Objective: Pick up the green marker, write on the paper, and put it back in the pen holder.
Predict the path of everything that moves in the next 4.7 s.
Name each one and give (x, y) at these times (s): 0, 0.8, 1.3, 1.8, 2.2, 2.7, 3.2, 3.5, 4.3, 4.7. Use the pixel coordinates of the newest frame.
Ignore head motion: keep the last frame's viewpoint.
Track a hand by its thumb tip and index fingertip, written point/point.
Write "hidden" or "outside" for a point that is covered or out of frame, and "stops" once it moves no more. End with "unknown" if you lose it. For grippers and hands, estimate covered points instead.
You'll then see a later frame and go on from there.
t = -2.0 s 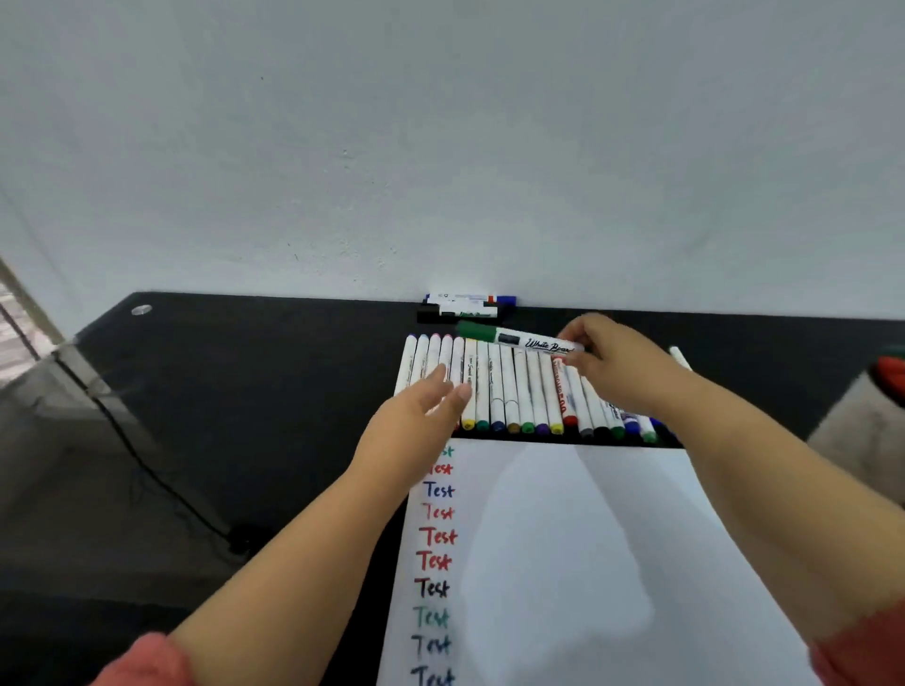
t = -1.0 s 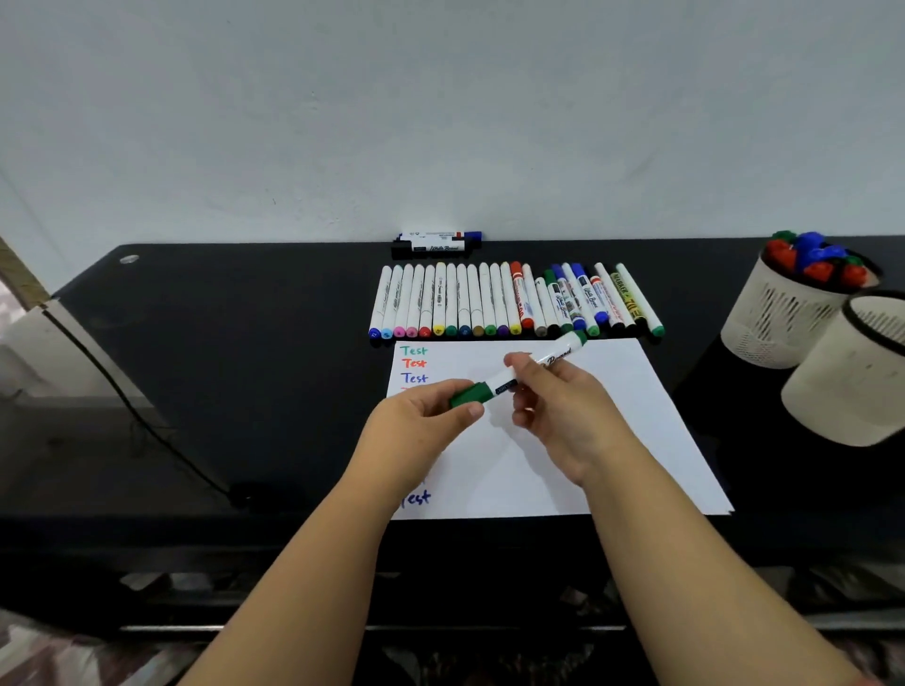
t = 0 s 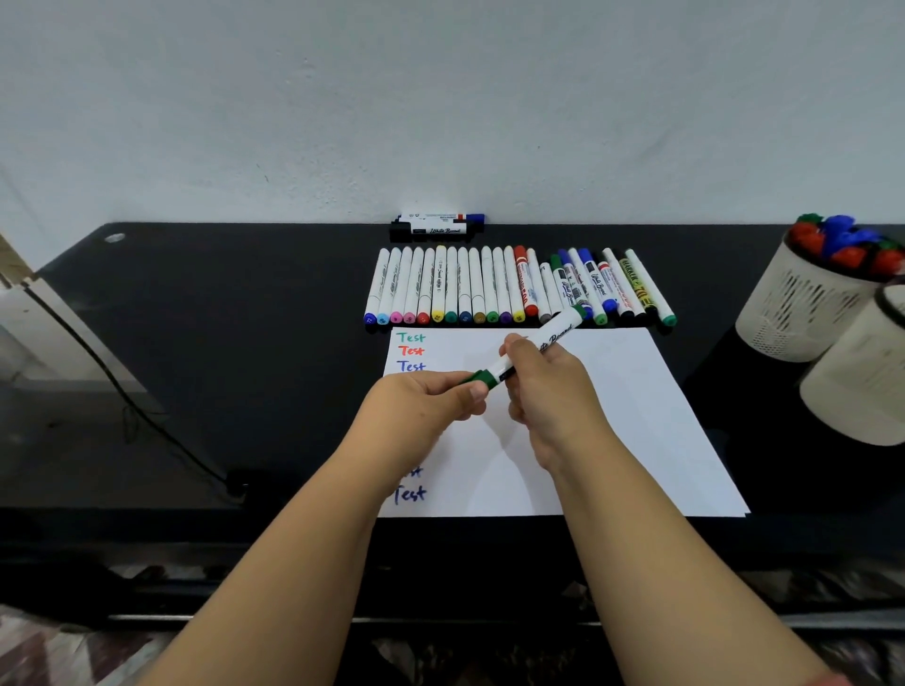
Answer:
green whiteboard marker: (522, 354) (497, 348) (473, 332) (514, 286) (495, 285) (478, 303) (482, 304) (484, 304) (491, 301) (495, 300)
left hand: (485, 375)/(489, 380) (458, 372)/(471, 386) (434, 358)/(446, 363) (409, 344)/(413, 344) (392, 311)/(398, 313) (392, 324)/(391, 314) (399, 325)/(397, 316) (402, 326)/(401, 318) stops
right hand: (506, 339)/(501, 357) (481, 339)/(482, 353) (459, 331)/(460, 343) (488, 274)/(492, 295) (465, 280)/(468, 291) (451, 297)/(457, 315) (454, 303)/(462, 319) (460, 302)/(467, 317) (471, 299)/(478, 310) (476, 302)/(479, 309)

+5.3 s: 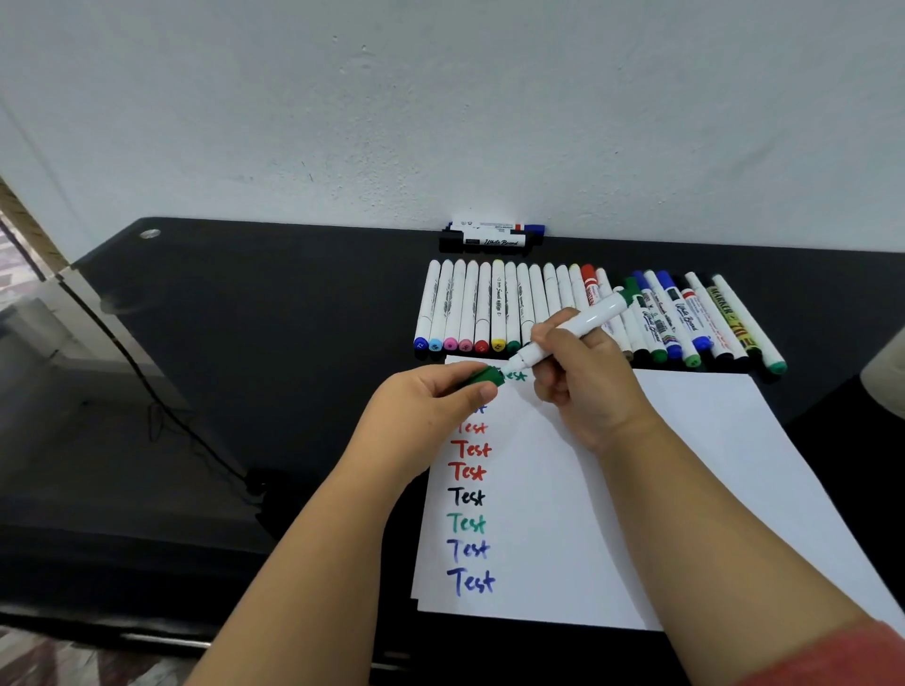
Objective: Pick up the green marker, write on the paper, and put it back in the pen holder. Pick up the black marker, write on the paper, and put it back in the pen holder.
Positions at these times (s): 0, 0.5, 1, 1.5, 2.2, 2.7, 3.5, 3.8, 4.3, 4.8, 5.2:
green whiteboard marker: (564, 334) (537, 331) (599, 389) (622, 406) (664, 430) outside outside outside outside outside outside
left hand: (494, 378)/(492, 357) (484, 366)/(489, 359) (539, 414)/(544, 414) (571, 420)/(577, 419) (638, 431)/(638, 428) (829, 412)/(765, 354) (796, 455)/(741, 377) (791, 457)/(738, 381) (787, 456)/(734, 382) (802, 459)/(745, 384) (702, 389)/(659, 331)
right hand: (530, 328)/(545, 340) (493, 339)/(499, 347) (563, 382)/(574, 392) (585, 394)/(592, 409) (671, 429)/(647, 389) outside outside outside outside outside (829, 296)/(830, 300)

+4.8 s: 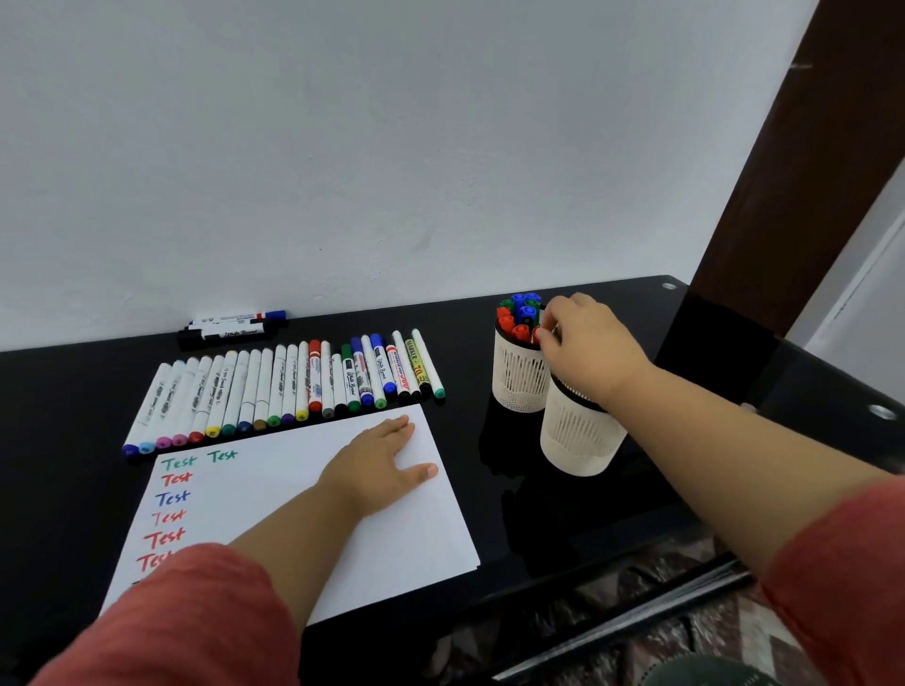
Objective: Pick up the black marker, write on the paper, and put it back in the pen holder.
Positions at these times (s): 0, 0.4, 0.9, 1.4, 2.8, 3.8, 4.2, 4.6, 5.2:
black whiteboard marker: (223, 334) (223, 334) (223, 334) (222, 331) (266, 444) (252, 473) (237, 475) (215, 476) (284, 423)
left hand: (433, 458)/(410, 413) (356, 428)/(336, 389) (211, 403)/(199, 367) (206, 404)/(198, 366) (210, 491)/(219, 472) (214, 520)/(210, 533) (196, 525)/(197, 535) (172, 527)/(179, 539) (122, 512)/(122, 516)
right hand: (540, 322)/(545, 322) (398, 350)/(404, 351) (269, 333)/(267, 323) (253, 330)/(244, 318) (260, 410)/(255, 432) (234, 451)/(233, 482) (224, 459)/(219, 488) (200, 462)/(193, 490) (264, 401)/(258, 422)

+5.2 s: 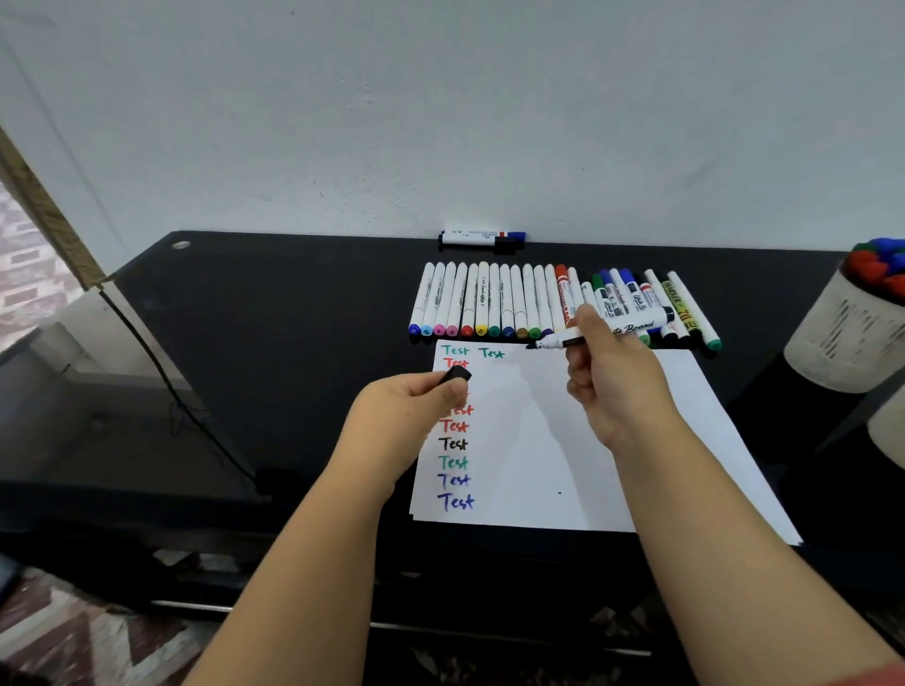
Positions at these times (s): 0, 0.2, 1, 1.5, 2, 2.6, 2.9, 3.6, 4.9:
black whiteboard marker: (600, 330) (581, 304) (529, 334) (539, 337) (544, 337) (551, 335) (553, 334) (535, 334) (519, 326)
left hand: (463, 373)/(468, 376) (449, 344)/(453, 343) (458, 347)/(450, 334) (461, 347)/(449, 333) (461, 349)/(450, 336) (462, 351)/(452, 336) (464, 354)/(454, 338) (491, 365)/(490, 347) (484, 351)/(482, 344)
right hand: (579, 304)/(569, 324) (543, 290)/(548, 310) (501, 325)/(511, 348) (513, 329)/(523, 349) (520, 330)/(525, 350) (532, 326)/(534, 343) (532, 330)/(531, 346) (505, 324)/(523, 340) (488, 321)/(490, 338)

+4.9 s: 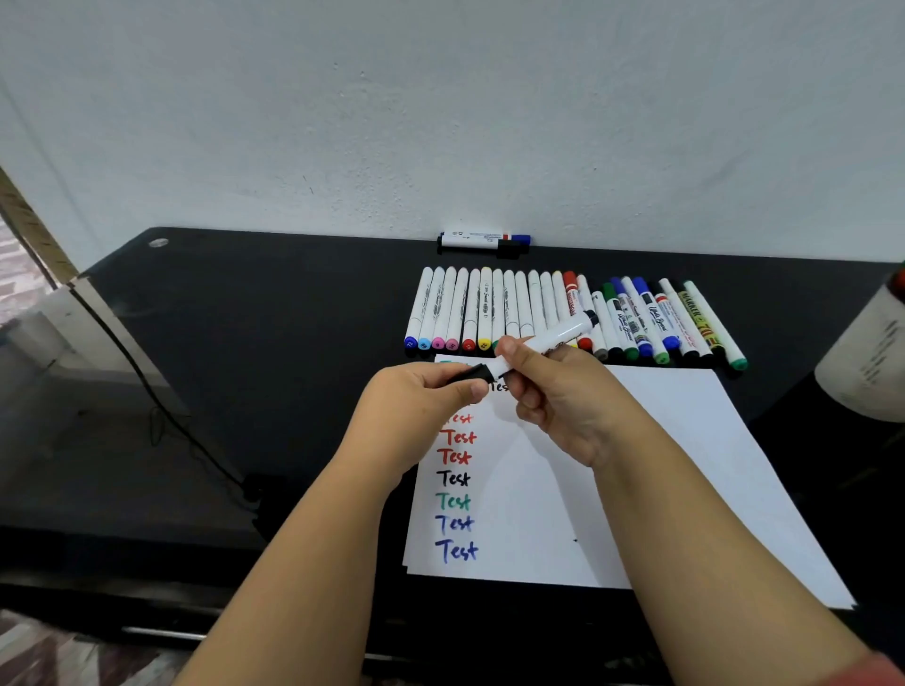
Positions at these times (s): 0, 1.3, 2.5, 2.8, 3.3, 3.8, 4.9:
black whiteboard marker: (532, 349) outside outside outside outside stops
left hand: (490, 376)/(489, 369) (767, 410)/(717, 355) (737, 430)/(696, 370) (738, 433)/(694, 372) (706, 390)/(676, 345) (498, 311)/(485, 271) (477, 314)/(469, 275)
right hand: (494, 341)/(497, 360) outside outside outside (852, 275)/(831, 280) (554, 248)/(545, 244) (504, 250)/(491, 241)

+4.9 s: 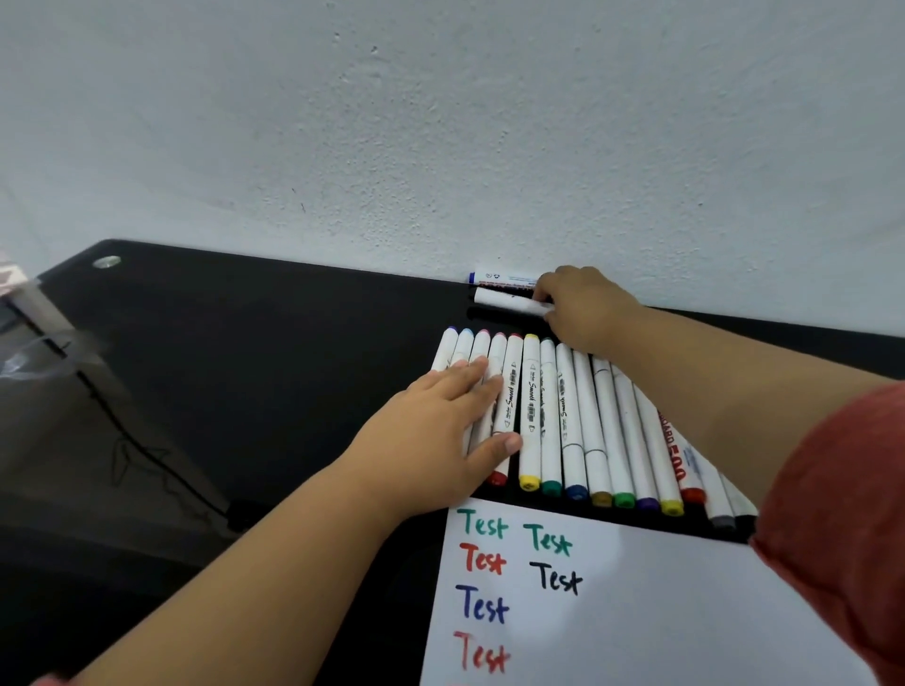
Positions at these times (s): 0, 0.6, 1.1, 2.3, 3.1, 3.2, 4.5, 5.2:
black whiteboard marker: (526, 306) (629, 347) outside outside outside outside (660, 614) (682, 621)
left hand: (520, 428)/(509, 354) (592, 471)/(558, 389) outside outside outside outside (497, 607)/(499, 573) (504, 612)/(499, 567)
right hand: (557, 306)/(538, 290) (608, 374)/(608, 350) outside outside (808, 664)/outside (855, 653)/outside (585, 548)/(623, 615) (609, 556)/(648, 623)

